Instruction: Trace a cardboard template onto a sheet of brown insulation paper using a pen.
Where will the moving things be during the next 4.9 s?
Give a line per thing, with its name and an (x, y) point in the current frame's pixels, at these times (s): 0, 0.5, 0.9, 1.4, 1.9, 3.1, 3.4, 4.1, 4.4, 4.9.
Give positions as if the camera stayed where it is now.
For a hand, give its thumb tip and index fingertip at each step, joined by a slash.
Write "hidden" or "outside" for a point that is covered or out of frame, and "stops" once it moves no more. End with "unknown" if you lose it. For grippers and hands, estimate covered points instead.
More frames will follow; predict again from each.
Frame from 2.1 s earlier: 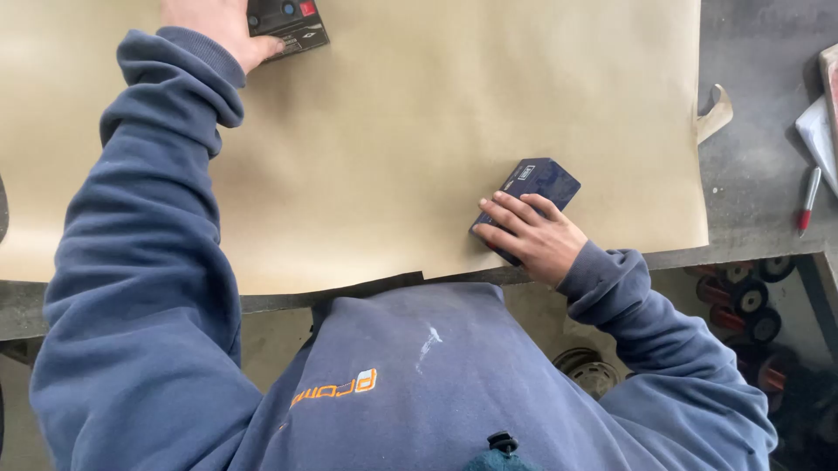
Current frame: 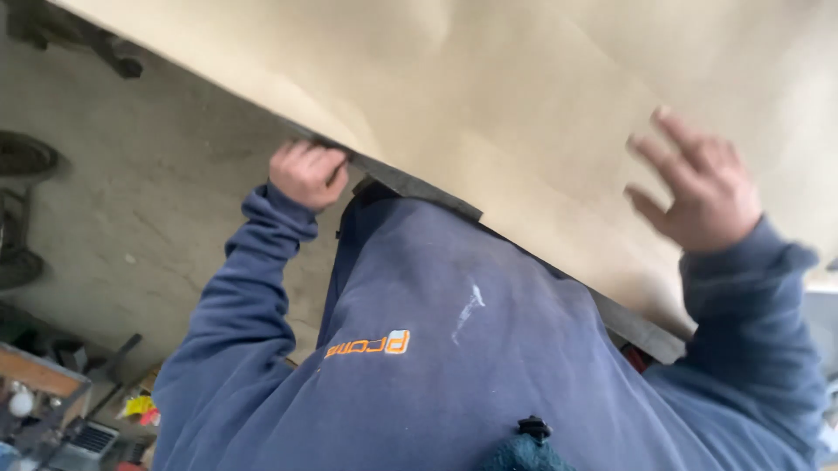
large brown paper sheet: (524, 111) (522, 132) (520, 151) outside stops
right hand: (638, 182)/(642, 139) (429, 286)/(409, 258) (409, 172)/(431, 124) (437, 154)/(456, 126) (459, 240)/(481, 212) (495, 248)/(513, 229) (576, 245)/(585, 240) (675, 235)/(685, 228) (652, 235)/(660, 228) (645, 233)/(655, 224)

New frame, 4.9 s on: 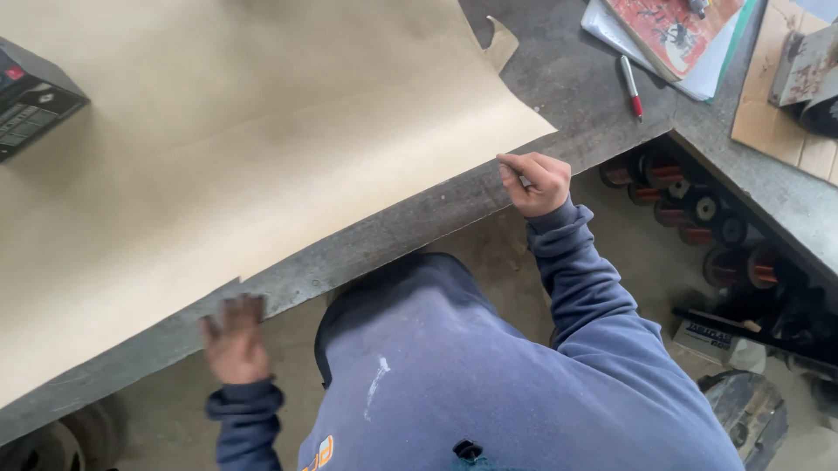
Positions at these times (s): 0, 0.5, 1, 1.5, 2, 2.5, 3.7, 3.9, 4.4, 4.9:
large brown paper sheet: (236, 144) (236, 144) (236, 144) (236, 144) (236, 144) (177, 183) (86, 127) (86, 127) (164, 265) (38, 369)
curled cardboard template: (499, 44) (499, 44) (499, 44) (499, 44) (499, 44) (499, 44) (249, 215) (233, 240) (271, 287) (287, 264)
small dark brown stub: hidden (318, 297) (441, 273) (475, 189) (506, 117) stops
left hand: (246, 331)/(249, 306) (314, 304)/(310, 280) (429, 271)/(435, 287) (395, 308)/(406, 291) (306, 193)/(286, 158) (325, 205)/(298, 170) (259, 230)/(254, 223) (241, 258)/(230, 246) (276, 287)/(267, 298) (165, 259)/(158, 251)
right hand: (506, 163)/(503, 153) (497, 187)/(504, 167) (457, 285)/(453, 261) (487, 153)/(491, 145) (456, 180)/(452, 167) (446, 163)/(441, 154) (302, 229)/(306, 209) (329, 254)/(326, 244) (361, 234)/(327, 196) (384, 189)/(377, 137)

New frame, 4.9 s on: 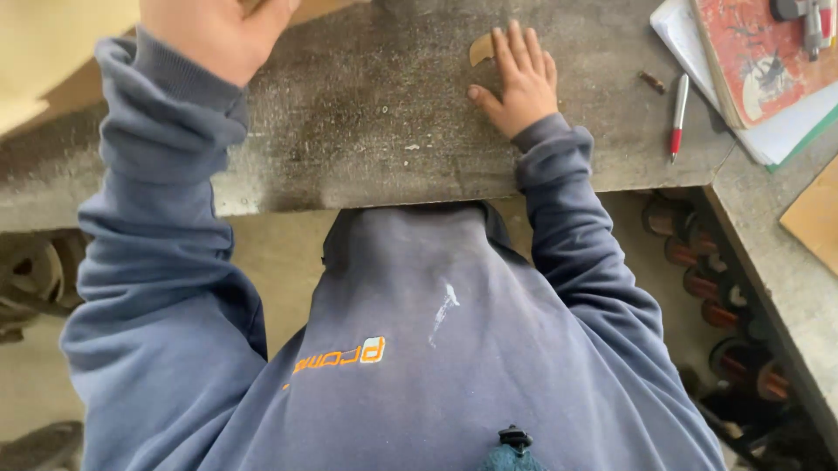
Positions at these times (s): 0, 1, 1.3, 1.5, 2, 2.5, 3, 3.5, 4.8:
large brown paper sheet: (59, 52) (215, 84) stops
curled cardboard template: (363, 107) (416, 78) (407, 79) (405, 79) (454, 66) (454, 66) (457, 82) (465, 74) (473, 76)
small cardboard scrap: (482, 50) (516, 156) (511, 119) (495, 117) (510, 123) (530, 124) (534, 124) stops
left hand: (282, 8)/outside (393, 94)/(362, 21) (435, 171)/(432, 109) (444, 159)/(434, 99) (425, 159)/(427, 109) (418, 112)/(417, 62) (436, 134)/(444, 81) (437, 123)/(445, 71) (441, 114)/(449, 69)
right hand: (472, 89)/(496, 31) (521, 162)/(524, 152) (508, 125)/(509, 111) (496, 126)/(499, 112) (497, 137)/(512, 114) (510, 131)/(527, 108) (456, 124)/(471, 77) outside outside

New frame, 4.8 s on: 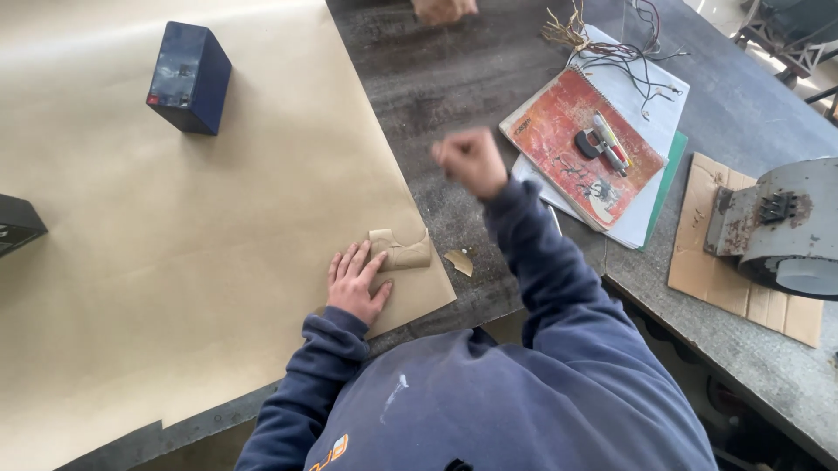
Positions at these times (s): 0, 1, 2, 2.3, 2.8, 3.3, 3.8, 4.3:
large brown paper sheet: (190, 216) (211, 245) (299, 338) (308, 343) (345, 318) (412, 303) (412, 303) (387, 236)
curled cardboard template: (399, 251) (427, 224) hidden hidden hidden hidden hidden hidden
small cardboard scrap: (460, 262) (446, 297) (352, 348) (385, 334) (359, 369) (349, 350) (336, 348) (322, 347)
left hand: (388, 283)/(382, 253) (360, 302)/(339, 265) (208, 446)/(170, 438) outside (211, 453)/(197, 433) (252, 413)/(236, 378) (365, 375)/(361, 329) (316, 346)/(312, 342)
right hand: (433, 149)/(444, 169) (447, 305)/(438, 286) (354, 344)/(348, 340) (384, 334)/(383, 325) (354, 368)/(359, 360) (347, 352)/(359, 344) (361, 350)/(363, 342) (491, 261)/(511, 235)

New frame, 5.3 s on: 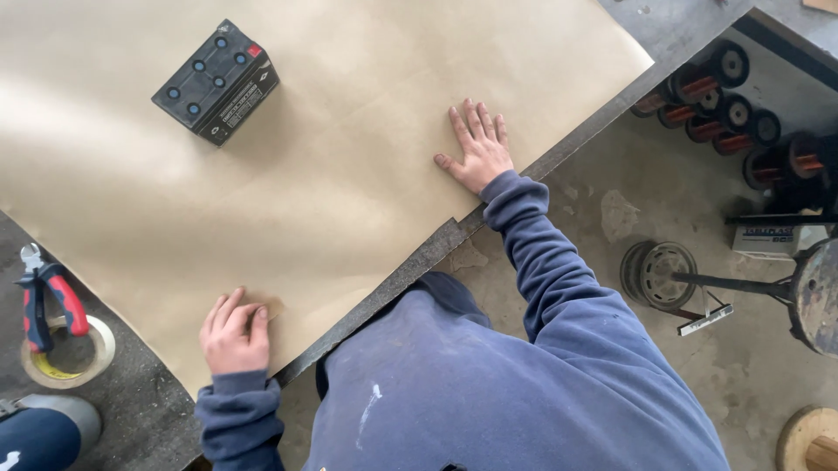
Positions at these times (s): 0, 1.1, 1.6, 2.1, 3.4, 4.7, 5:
large brown paper sheet: (308, 164) (292, 182) stops
small cardboard scrap: (268, 306) (275, 272) (278, 249) (270, 254) (288, 282) (502, 349) (469, 272)
left hand: (260, 309)/(259, 309) (266, 276)/(264, 277) (273, 252)/(271, 253) (262, 262)/(259, 257) (266, 285)/(272, 269) (498, 360)/(510, 344) (475, 283)/(478, 267)
right hand: (436, 157)/(454, 107) (328, 199)/(277, 145) unknown

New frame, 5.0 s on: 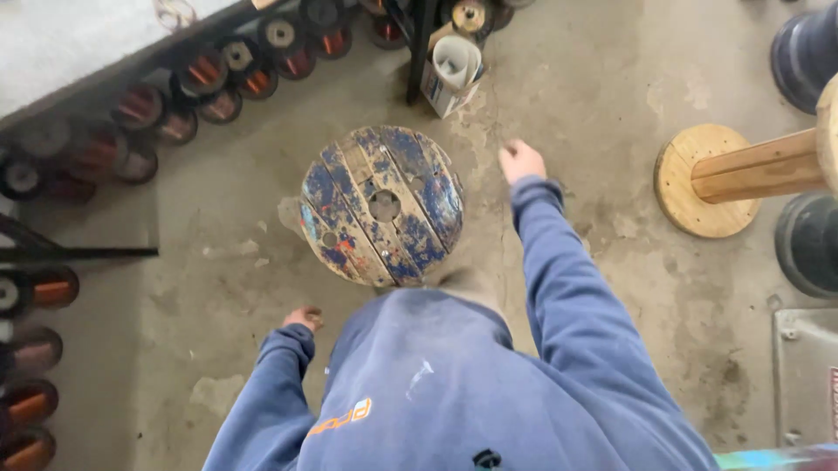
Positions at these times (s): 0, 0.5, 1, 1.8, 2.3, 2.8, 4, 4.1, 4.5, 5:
large brown paper sheet: (52, 366) (52, 366) (52, 366) (52, 366) (52, 366) (52, 366) (52, 366) (52, 366) outside outside
small cardboard scrap: (317, 321) (354, 346) (422, 369) outside outside (104, 425) (40, 360) (56, 364) (42, 434) hidden
black and silver pen: hidden hidden outside (280, 230) outside (142, 407) (80, 332) (94, 340) (100, 420) outside
left hand: (326, 325)/(322, 311) (356, 347)/(344, 342) (420, 369)/(409, 369) outside outside (117, 426)/(85, 407) (77, 428)/(16, 430) outside outside outside/(86, 470)

